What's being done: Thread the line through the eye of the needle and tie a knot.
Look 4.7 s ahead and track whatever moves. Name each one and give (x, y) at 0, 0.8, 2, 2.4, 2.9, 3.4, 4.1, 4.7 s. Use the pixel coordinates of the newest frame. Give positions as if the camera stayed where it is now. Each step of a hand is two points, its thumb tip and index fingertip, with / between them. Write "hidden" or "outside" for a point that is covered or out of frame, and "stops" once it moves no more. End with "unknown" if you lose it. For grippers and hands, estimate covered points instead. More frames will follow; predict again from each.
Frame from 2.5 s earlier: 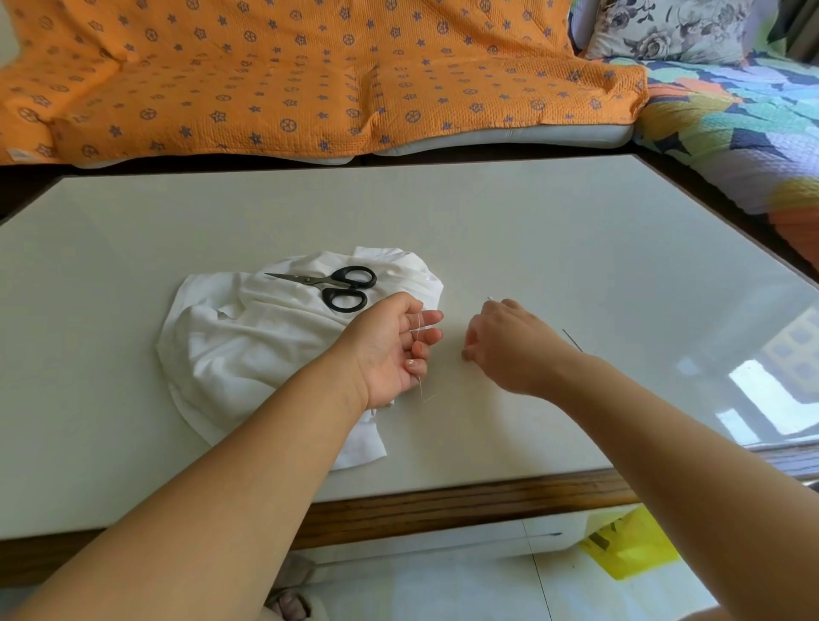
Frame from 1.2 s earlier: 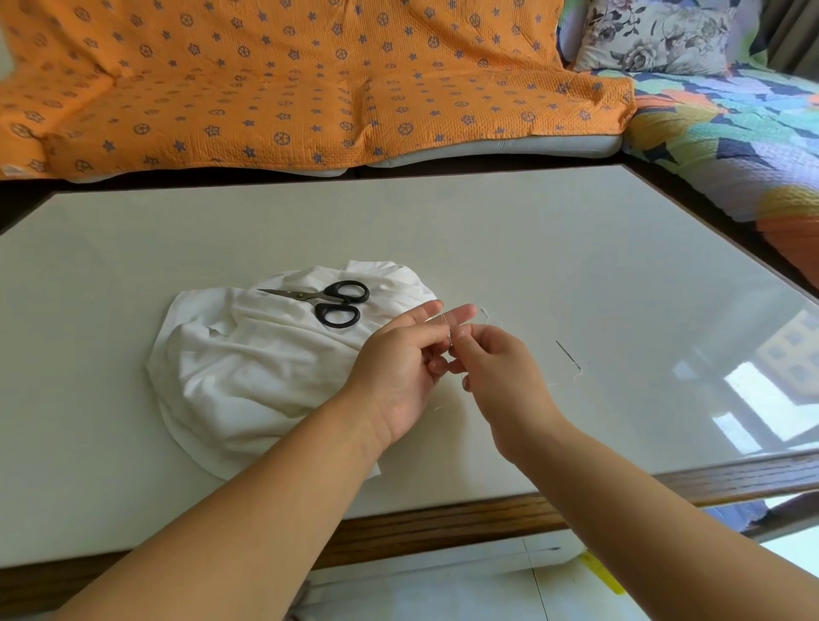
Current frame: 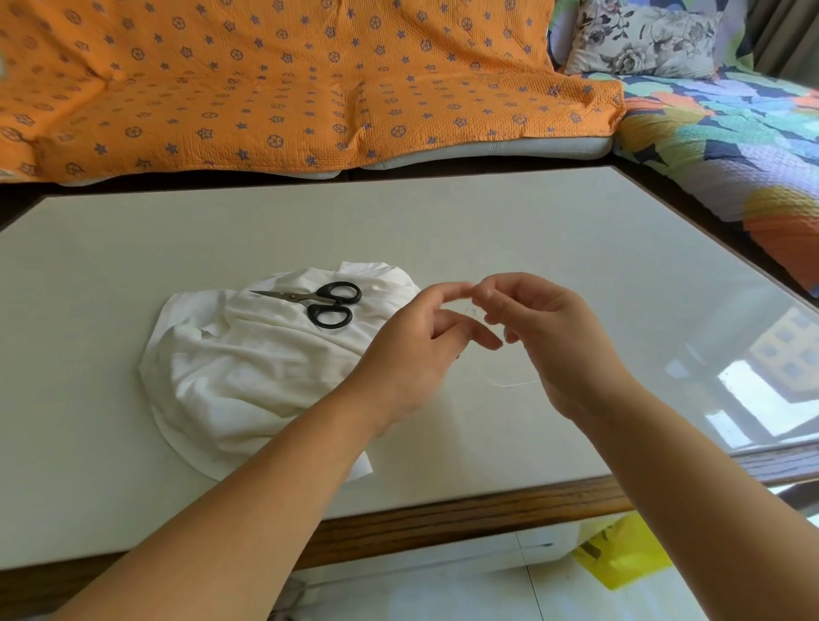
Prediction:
white thread: (476, 314) (469, 300) (436, 329) (427, 325) (480, 284) (479, 302) (477, 304) (484, 294)
left hand: (468, 320)/(481, 288) (416, 333)/(435, 347) (303, 368)/(309, 370) (284, 349)/(286, 364) (436, 324)/(430, 263) (471, 306)/(485, 314) (466, 308)/(480, 324) (485, 301)/(491, 321)
right hand: (483, 286)/(478, 297) (565, 249)/(553, 254) (588, 298)/(580, 309) (580, 287)/(572, 300) (486, 272)/(484, 284) (496, 287)/(481, 290) (496, 302)/(466, 285) (491, 295)/(480, 291)

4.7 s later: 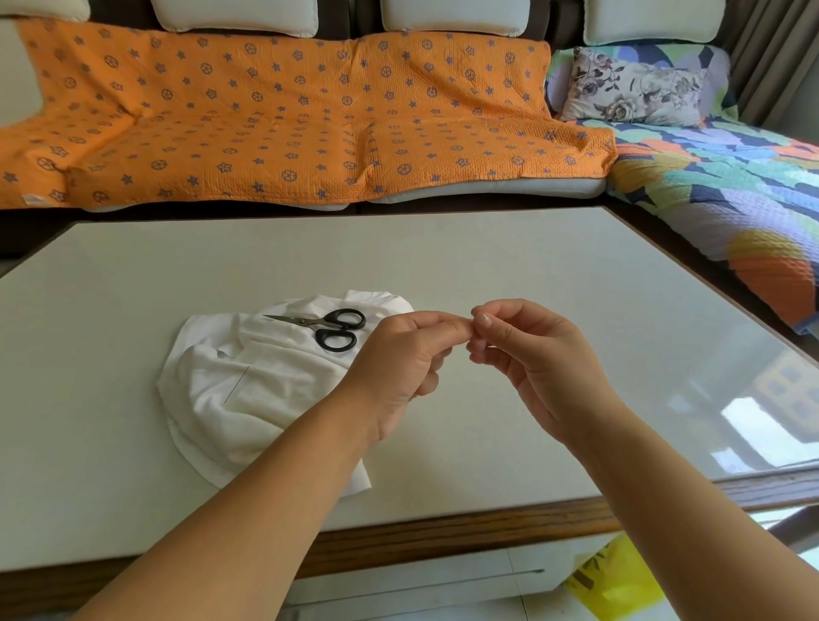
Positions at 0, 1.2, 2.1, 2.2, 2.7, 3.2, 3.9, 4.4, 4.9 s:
left hand: (476, 330)/(481, 348) (469, 319)/(479, 324) (471, 320)/(478, 327) (465, 320)/(472, 326) (469, 327)/(477, 336) (464, 313)/(485, 310) (467, 327)/(479, 333) (461, 328)/(472, 335) (464, 336)/(466, 352)
right hand: (480, 325)/(471, 321) (480, 308)/(479, 327) (491, 295)/(484, 346) (511, 291)/(482, 335) (489, 318)/(480, 320) (495, 315)/(488, 325) (486, 320)/(466, 313) (469, 332)/(471, 343) (477, 344)/(483, 347)

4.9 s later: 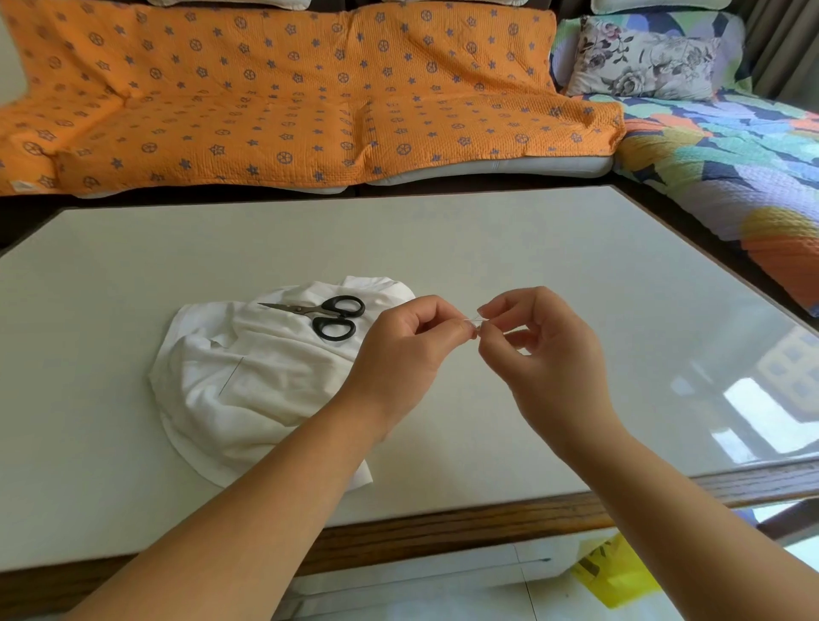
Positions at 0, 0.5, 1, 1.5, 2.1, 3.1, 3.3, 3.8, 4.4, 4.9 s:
left hand: (470, 324)/(471, 341) (466, 330)/(466, 347) (465, 335)/(458, 352) (468, 327)/(471, 318) (468, 329)/(472, 338) (469, 322)/(476, 329) (468, 320)/(475, 329) (469, 320)/(472, 327) (464, 315)/(469, 318) (454, 308)/(462, 311)
right hand: (484, 333)/(490, 336) (481, 338)/(494, 344) (477, 344)/(492, 348) (485, 336)/(495, 340) (485, 334)/(502, 330) (485, 323)/(482, 320) (489, 321)/(481, 318) (500, 325)/(487, 333) (514, 301)/(475, 334) (497, 324)/(481, 333)

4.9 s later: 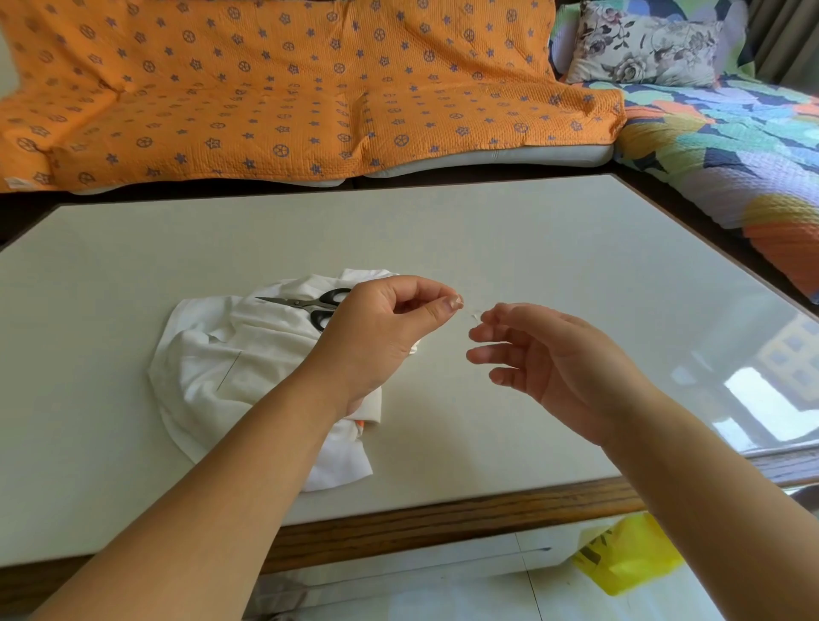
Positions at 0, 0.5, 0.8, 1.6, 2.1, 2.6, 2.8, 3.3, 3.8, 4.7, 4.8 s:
white thread: (473, 312) (470, 310) (469, 311) (468, 326) (469, 301) (468, 318) (472, 317) (473, 315) (471, 333) stops
left hand: (452, 298)/(459, 301) (455, 302)/(462, 306) (445, 296)/(451, 301) (450, 323)/(476, 308) (462, 320)/(478, 328) (465, 320)/(479, 336) (469, 319)/(481, 332) (461, 318)/(477, 329) (466, 331)/(470, 351) (475, 333)/(476, 328) (470, 329)/(479, 331)
right hand: (495, 315)/(480, 323) (487, 313)/(475, 321) (496, 318)/(480, 323) (477, 331)/(476, 346) (488, 319)/(457, 309) (479, 331)/(471, 334) (476, 333)/(475, 337) (478, 323)/(480, 331) (478, 337)/(490, 345) stops

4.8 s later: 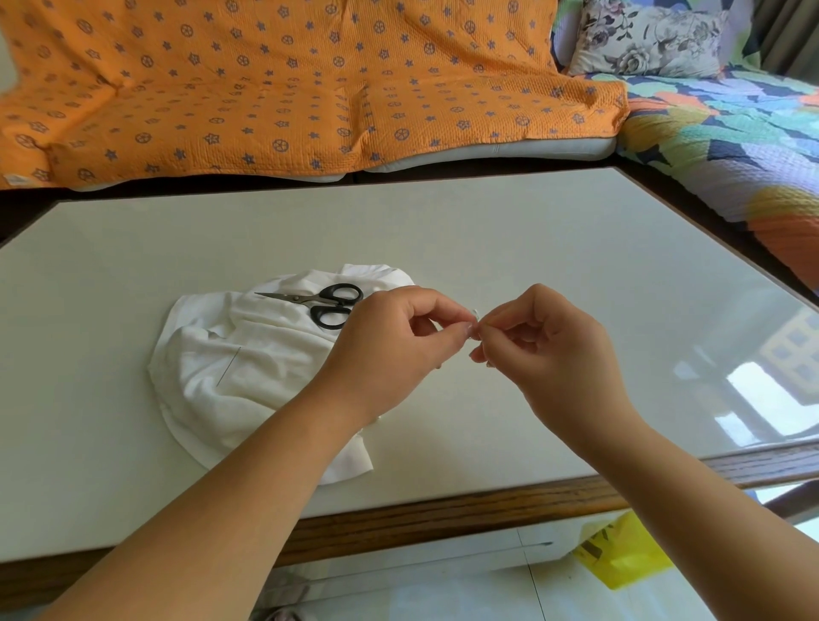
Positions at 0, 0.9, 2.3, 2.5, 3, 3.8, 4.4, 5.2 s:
left hand: (470, 323)/(479, 325) (463, 311)/(470, 317) (474, 316)/(476, 325) (473, 323)/(478, 327) (469, 320)/(479, 324) (480, 326)/(476, 287) (470, 325)/(478, 323) (469, 317)/(478, 322)
right hand: (484, 334)/(489, 335) (478, 326)/(476, 316) (488, 317)/(484, 323) (485, 325)/(484, 331) (482, 326)/(478, 328) (491, 313)/(485, 321) (487, 319)/(481, 324) (479, 317)/(475, 311)

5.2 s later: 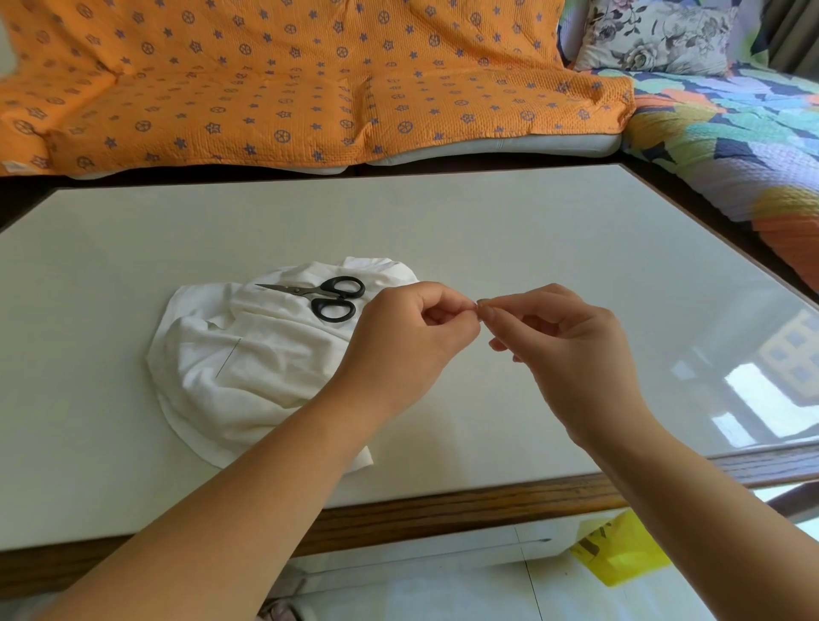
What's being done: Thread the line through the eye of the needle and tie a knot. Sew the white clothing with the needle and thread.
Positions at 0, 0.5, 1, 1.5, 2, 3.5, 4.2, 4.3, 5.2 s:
black-handled scissors: (316, 293) (316, 293) (316, 293) (316, 293) (316, 293) (316, 293) (321, 261) (334, 256) (348, 415)
white thread: (477, 306) (481, 308) (487, 303) (479, 320) (493, 315) hidden hidden hidden hidden
left hand: (472, 312)/(482, 317) (473, 303)/(483, 310) (476, 300)/(484, 307) (482, 321)/(491, 329) (478, 311)/(490, 323) (258, 322)/(269, 327) (344, 543)/(362, 523) (352, 592)/(378, 575) (359, 605)/(362, 585)
right hand: (483, 312)/(480, 305) (488, 319)/(477, 300) (491, 313)/(480, 298) (487, 331)/(480, 321) (504, 310)/(499, 318) (381, 300)/(370, 307) (339, 279)/(342, 250) (348, 278)/(354, 248) (341, 410)/(320, 404)

